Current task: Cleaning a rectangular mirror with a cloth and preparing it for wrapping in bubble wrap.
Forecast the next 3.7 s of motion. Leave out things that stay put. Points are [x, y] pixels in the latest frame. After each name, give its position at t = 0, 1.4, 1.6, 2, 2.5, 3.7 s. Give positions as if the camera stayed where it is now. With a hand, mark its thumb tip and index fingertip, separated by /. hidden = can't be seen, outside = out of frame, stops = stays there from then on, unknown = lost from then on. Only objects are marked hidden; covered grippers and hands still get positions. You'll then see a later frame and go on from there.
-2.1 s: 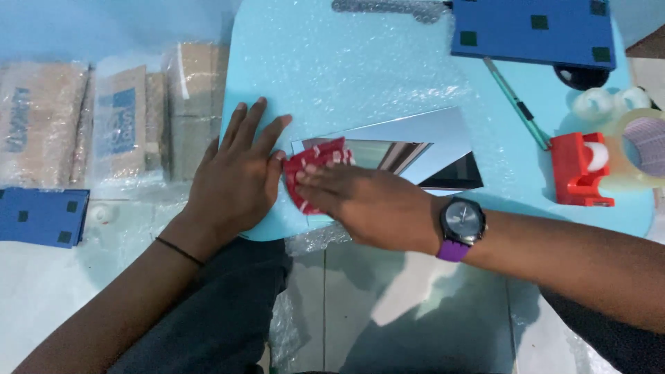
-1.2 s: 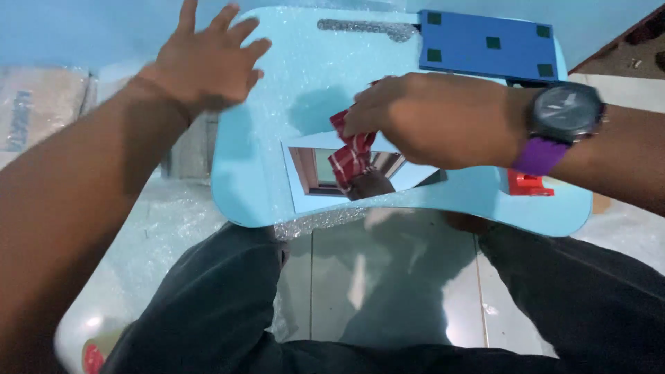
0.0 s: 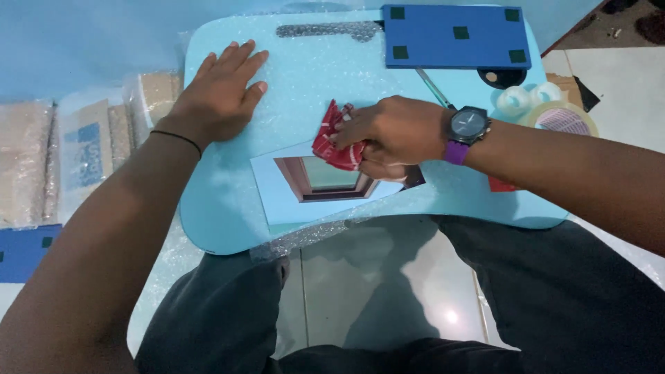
red checkered cloth: [338, 138] [307, 168] [345, 162] [401, 127] [268, 175] [391, 125]
left hand: [258, 86]/[261, 52] [256, 88]/[261, 54] [257, 88]/[263, 53] [257, 89]/[261, 54] [249, 88]/[254, 53] [332, 88]/[342, 54]
right hand: [373, 150]/[340, 143] [346, 181]/[309, 185] [378, 174]/[346, 177] [429, 126]/[400, 128] [304, 195]/[277, 195] [423, 125]/[389, 108]

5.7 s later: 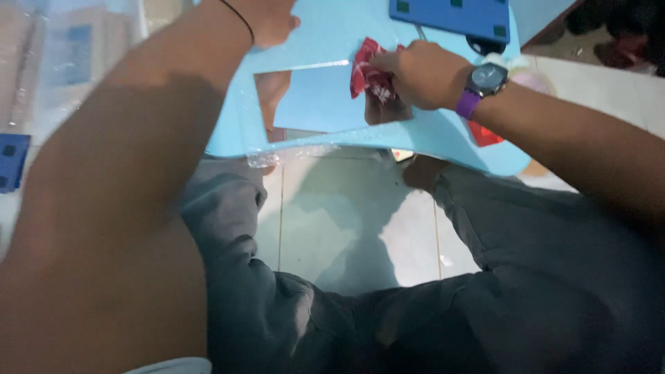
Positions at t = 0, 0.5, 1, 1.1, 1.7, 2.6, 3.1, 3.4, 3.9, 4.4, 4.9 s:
red checkered cloth: [371, 71] [384, 106] [355, 92] [358, 90] [387, 113] [390, 119] [367, 65] [383, 116] [349, 58] [276, 77] [280, 126]
left hand: [294, 19]/[281, 17] [271, 32]/[275, 6] [347, 45]/[361, 20] [359, 47]/[367, 24] [359, 43]/[364, 19] [341, 34]/[346, 3] [329, 34]/[339, 3] [331, 36]/[334, 9] [319, 30]/outside [312, 32]/outside [314, 33]/[316, 3]
right hand: [401, 79]/[375, 65] [411, 102]/[397, 97] [368, 104]/[350, 76] [357, 122]/[343, 83] [395, 144]/[375, 139] [414, 138]/[394, 133] [377, 100]/[369, 67] [419, 148]/[383, 123] [354, 106]/[342, 52] [278, 113]/[254, 88] [304, 160]/[272, 144]

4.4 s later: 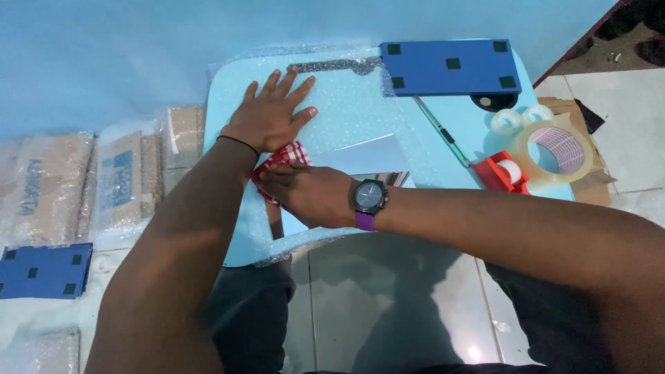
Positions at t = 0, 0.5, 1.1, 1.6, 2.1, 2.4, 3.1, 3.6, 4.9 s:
red checkered cloth: [279, 168] [288, 220] [280, 211] [336, 203] [412, 144] [369, 136] [385, 157] [387, 152] [420, 206]
left hand: [310, 112]/[309, 79] [311, 112]/[310, 82] [307, 110]/[308, 79] [304, 112]/[307, 81] [300, 107]/[299, 73] [298, 111]/[296, 78] [295, 117]/[295, 87] [295, 121]/[298, 88] [293, 118]/[288, 91]
right hand: [285, 202]/[259, 183] [316, 251]/[281, 242] [302, 245]/[273, 232] [368, 221]/[346, 224] [428, 126]/[407, 128] [384, 166]/[360, 135] [412, 166]/[378, 140] [398, 183]/[373, 159] [432, 199]/[416, 194]

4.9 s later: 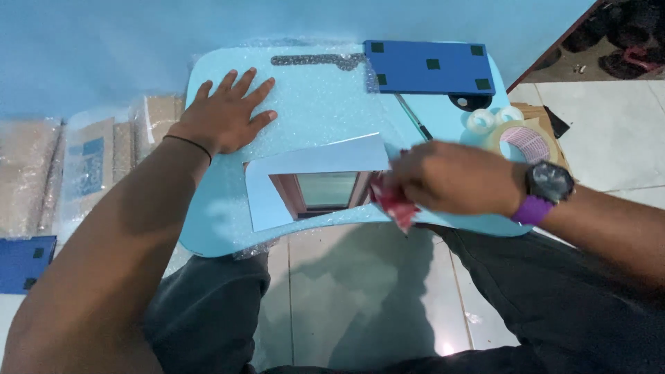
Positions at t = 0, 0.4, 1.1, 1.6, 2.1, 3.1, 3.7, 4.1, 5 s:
red checkered cloth: [394, 197] [377, 142] [359, 150] [377, 189] [306, 175] [307, 156] [274, 203] [341, 190] [360, 131]
right hand: [405, 191]/[390, 187] [384, 177]/[372, 158] [381, 142]/[364, 131] [397, 198]/[373, 190] [318, 198]/[291, 174] [325, 180]/[301, 156] [306, 232]/[285, 237] [374, 217]/[357, 219] [360, 169]/[353, 162]

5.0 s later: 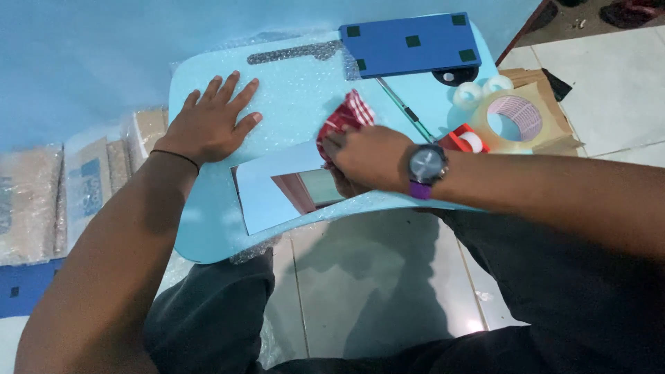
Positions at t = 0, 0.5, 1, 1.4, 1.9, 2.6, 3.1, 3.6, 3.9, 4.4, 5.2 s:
red checkered cloth: [343, 125] [364, 170] [376, 155] [346, 150] [379, 174] [355, 166] [280, 163] [324, 180] [353, 137] [347, 144] [324, 131]
left hand: [256, 115]/[254, 87] [252, 120]/[250, 83] [252, 119]/[250, 84] [247, 111]/[242, 73] [249, 117]/[245, 81] [250, 122]/[246, 85] [252, 123]/[247, 84] [249, 120]/[246, 84] [245, 113]/[235, 68] [236, 144]/[211, 97] [207, 196]/[214, 162]
right hand: [346, 163]/[339, 157] [370, 153]/[360, 164] [381, 188]/[369, 187] [364, 138]/[341, 134] [388, 199]/[384, 197] [375, 202]/[345, 191] [303, 187]/[275, 179] [356, 203]/[334, 210] [362, 188]/[342, 158] [355, 166]/[345, 167] [337, 162]/[307, 148]

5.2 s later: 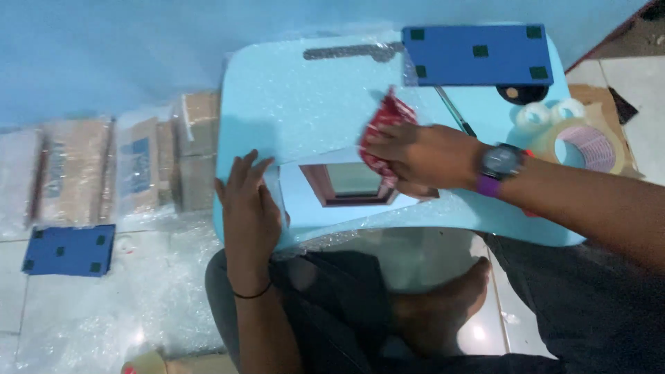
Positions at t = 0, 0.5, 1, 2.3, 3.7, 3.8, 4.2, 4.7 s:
red checkered cloth: [384, 135] [302, 171] [385, 153] [397, 169] [399, 164] stops
rectangular mirror: [351, 185] [337, 186] [327, 194] [347, 186] stops
clear bubble wrap sheet: [324, 133] [296, 134] [288, 132] [316, 135] stops
left hand: [263, 189]/[273, 155] [257, 194]/[261, 164] [255, 186]/[249, 162] [411, 174]/[410, 155] [396, 200]/[406, 189] [398, 204]/[408, 193] [403, 211]/[410, 198] [433, 216]/[433, 198]
right hand: [393, 168]/[364, 150] [309, 205]/[288, 192] [411, 182]/[369, 166] [411, 184]/[379, 172] [415, 179]/[384, 167] stops

